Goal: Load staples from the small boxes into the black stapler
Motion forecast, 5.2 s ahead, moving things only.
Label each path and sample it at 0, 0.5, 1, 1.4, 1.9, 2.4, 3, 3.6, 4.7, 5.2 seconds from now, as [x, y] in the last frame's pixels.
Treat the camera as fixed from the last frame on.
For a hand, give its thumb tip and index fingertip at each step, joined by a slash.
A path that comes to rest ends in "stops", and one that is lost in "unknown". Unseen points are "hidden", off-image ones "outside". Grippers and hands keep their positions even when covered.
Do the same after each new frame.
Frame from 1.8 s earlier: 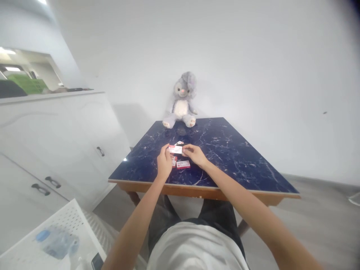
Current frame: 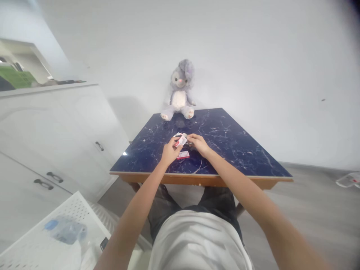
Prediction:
right hand: [187, 138]/[186, 139] [186, 138]/[186, 140] [188, 135]/[188, 138] [187, 139]/[186, 140] [188, 136]/[188, 138] [187, 137]/[187, 138] [189, 138]/[185, 137] [188, 140]/[184, 139] [194, 135]/[192, 133] [185, 139]/[186, 143]

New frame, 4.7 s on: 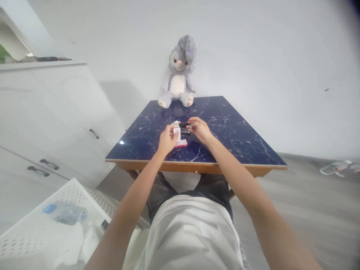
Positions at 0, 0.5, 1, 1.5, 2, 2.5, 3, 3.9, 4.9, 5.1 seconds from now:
black stapler: [184, 128] [184, 128] [184, 128] [184, 128] [184, 128] [184, 128] [181, 128] [182, 97] [178, 108] [178, 105]
left hand: [177, 133]/[176, 128] [181, 135]/[178, 124] [179, 133]/[180, 128] [179, 132]/[180, 130] [167, 132]/[167, 130] [172, 133]/[172, 134] [169, 129]/[170, 128] [177, 126]/[177, 124] stops
right hand: [192, 123]/[191, 121] [183, 127]/[184, 131] [182, 129]/[181, 130] [184, 132]/[183, 124] [182, 135]/[187, 132] [182, 132]/[182, 130] [187, 124]/[188, 123] [188, 125]/[187, 125] [189, 125]/[189, 125] [189, 122]/[188, 122]

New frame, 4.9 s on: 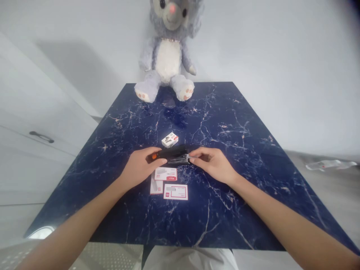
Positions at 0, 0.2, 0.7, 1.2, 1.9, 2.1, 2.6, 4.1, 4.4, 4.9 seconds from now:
black stapler: [170, 155] [171, 154] [177, 150] [181, 149] [176, 152] [175, 151] [177, 158] [173, 157] [174, 157] [178, 156]
left hand: [163, 159]/[163, 153] [164, 157]/[164, 151] [169, 148]/[167, 149] [168, 152]/[166, 150] [169, 155]/[169, 147] [167, 152]/[166, 144] [174, 154]/[173, 150] [170, 165]/[173, 149] [170, 164]/[173, 151] [172, 165]/[175, 153]
right hand: [191, 158]/[189, 156] [192, 155]/[189, 153] [193, 156]/[188, 154] [194, 152]/[192, 146] [186, 159]/[188, 154] [184, 157]/[187, 153] [185, 159]/[191, 158] [208, 155]/[215, 154] [193, 161]/[197, 159] [193, 160]/[189, 155]

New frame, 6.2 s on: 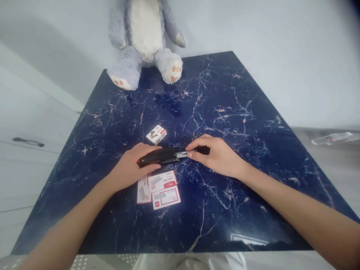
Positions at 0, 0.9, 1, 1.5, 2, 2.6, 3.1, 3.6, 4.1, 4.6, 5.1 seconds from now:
black stapler: [159, 156] [160, 157] [159, 157] [160, 158] [156, 158] [168, 151] [183, 156] [184, 155] [187, 152] [186, 149] [181, 160]
red and white staple box: [163, 180] [163, 180] [163, 180] [163, 180] [163, 180] [163, 180] [163, 180] [163, 180] [163, 180] [172, 170] hidden
red and white staple box: [143, 192] [143, 192] [143, 192] [143, 192] [143, 192] [143, 192] [146, 193] [162, 195] [160, 199] [166, 166] [167, 162]
staple box with red-bordered label: [166, 197] [166, 197] [166, 197] [166, 197] [166, 197] [166, 197] [166, 197] [166, 197] [165, 210] [167, 173] hidden
left hand: [158, 165]/[160, 149] [158, 166]/[161, 149] [158, 166]/[161, 149] [158, 166]/[160, 149] [147, 169]/[147, 159] [169, 164]/[161, 158] [146, 210]/[152, 179] [169, 219]/[180, 187] [163, 213]/[167, 198] [167, 183]/[167, 171] [171, 180]/[173, 138]
right hand: [191, 154]/[186, 152] [186, 157]/[188, 151] [187, 160]/[187, 157] [189, 156]/[184, 155] [198, 160]/[194, 143] [189, 162]/[182, 133] [181, 176]/[182, 154] [194, 170]/[188, 142] [196, 169]/[192, 138] [194, 173]/[187, 145] [184, 185]/[184, 146]

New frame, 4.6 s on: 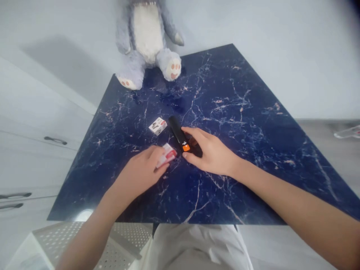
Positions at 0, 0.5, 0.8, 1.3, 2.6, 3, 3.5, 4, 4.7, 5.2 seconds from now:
black stapler: [179, 135] [175, 144] [175, 144] [175, 142] [272, 82] [261, 82] [261, 82] [232, 100] [123, 123] [121, 125]
red and white staple box: [170, 157] hidden hidden hidden [245, 109] [245, 109] [245, 109] hidden hidden hidden
red and white staple box: [165, 154] [166, 150] [165, 152] [165, 151] [248, 100] [248, 100] [248, 100] [248, 100] [124, 123] [113, 124]
staple box with red-bordered label: [166, 160] hidden hidden hidden [246, 105] [246, 105] [246, 105] hidden hidden hidden
small white box with black picture: [157, 126] [157, 126] [159, 128] [165, 133] [239, 90] [239, 90] [239, 90] [239, 90] [160, 96] [130, 114]
left hand: [166, 167]/[165, 157] [169, 164]/[170, 128] [159, 157]/[158, 124] [157, 159]/[162, 128] [157, 117]/[157, 109] [161, 139]/[169, 138] [157, 139]/[166, 137] [133, 134]/[138, 128] [131, 136]/[118, 116] [127, 137]/[121, 118]
right hand: [188, 157]/[181, 132] [179, 167]/[178, 134] [179, 167]/[178, 133] [179, 166]/[177, 133] [283, 92]/[272, 103] [175, 144]/[180, 145] [181, 132]/[183, 135] [229, 91]/[229, 103] [154, 100]/[156, 88] [145, 113]/[131, 112]

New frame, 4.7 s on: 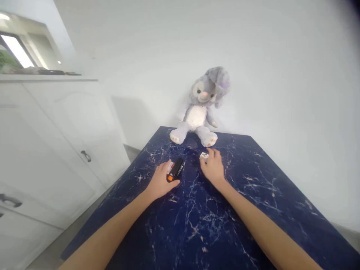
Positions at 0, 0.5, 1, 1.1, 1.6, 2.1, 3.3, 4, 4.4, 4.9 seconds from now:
black stapler: [176, 170] [175, 170] [173, 171] [175, 168] [180, 170] [176, 172] [180, 180] [173, 176] [175, 181] [175, 181]
red and white staple box: [170, 167] [168, 167] [168, 164] [168, 164] [168, 164] [168, 164] [168, 164] [168, 164] [169, 166] [175, 160]
small white box with black picture: [204, 156] [175, 161] [179, 162] stops
left hand: [176, 181]/[171, 161] [174, 182]/[173, 163] [158, 160]/[160, 156] [160, 154]/[162, 149] [172, 160]/[176, 152] [168, 173]/[170, 165] [174, 176]/[173, 180] [170, 175]/[165, 174] [170, 169]/[170, 166] [173, 163]/[170, 159]
right hand: [202, 159]/[203, 151] [188, 164]/[177, 160] [191, 176]/[188, 167] [192, 176]/[188, 168] [189, 175]/[185, 170] [184, 179]/[189, 178] [185, 189]/[191, 188] [209, 179]/[207, 180] [208, 181]/[204, 178] [208, 182]/[204, 171]

